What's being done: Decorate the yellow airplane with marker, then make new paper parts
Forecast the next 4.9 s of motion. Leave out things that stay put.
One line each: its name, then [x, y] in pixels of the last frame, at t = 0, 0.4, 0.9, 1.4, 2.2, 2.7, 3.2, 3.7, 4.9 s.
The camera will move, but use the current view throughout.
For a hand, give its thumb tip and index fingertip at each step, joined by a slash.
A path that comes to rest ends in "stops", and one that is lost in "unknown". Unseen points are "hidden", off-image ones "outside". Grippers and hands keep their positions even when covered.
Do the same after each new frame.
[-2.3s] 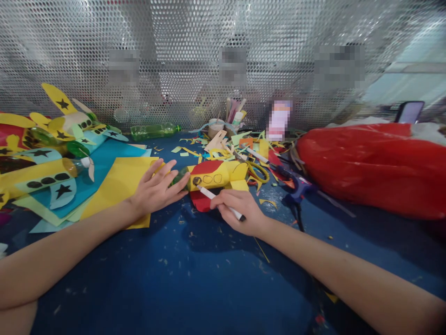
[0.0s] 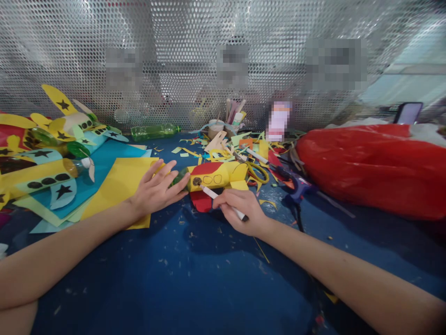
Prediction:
white marker with black end: [225, 203] [228, 202] [225, 204] [234, 198] [232, 197] [231, 198] [231, 197] [234, 196] [235, 196]
right hand: [224, 201]/[215, 209] [226, 199]/[218, 208] [224, 203]/[215, 211] [232, 194]/[224, 204] [230, 194]/[221, 203] [229, 195]/[221, 205] [230, 195]/[221, 204] [233, 193]/[223, 203] [233, 193]/[224, 203]

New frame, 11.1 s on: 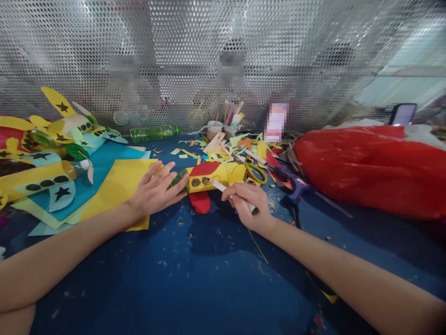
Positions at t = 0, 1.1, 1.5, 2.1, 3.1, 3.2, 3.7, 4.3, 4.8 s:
right hand: [234, 193]/[224, 204] [235, 195]/[227, 206] [233, 199]/[222, 208] [226, 195]/[223, 195] [232, 193]/[222, 199] [231, 193]/[221, 200] [229, 195]/[219, 201] [230, 194]/[220, 199] [238, 186]/[229, 192]

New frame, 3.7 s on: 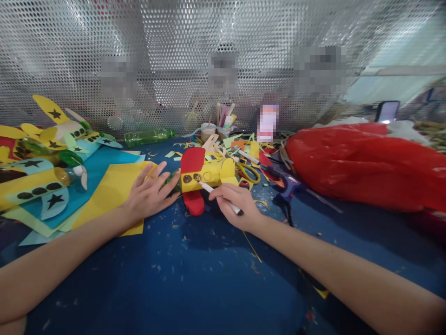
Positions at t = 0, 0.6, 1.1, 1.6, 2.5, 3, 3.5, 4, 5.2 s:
white marker with black end: [222, 198] [222, 197] [231, 191] [228, 193] [228, 195] [232, 191] stops
right hand: [220, 196]/[211, 202] [221, 195]/[212, 201] [229, 186]/[220, 193] [225, 188]/[215, 196] [225, 189]/[215, 197] [230, 186]/[220, 194] stops

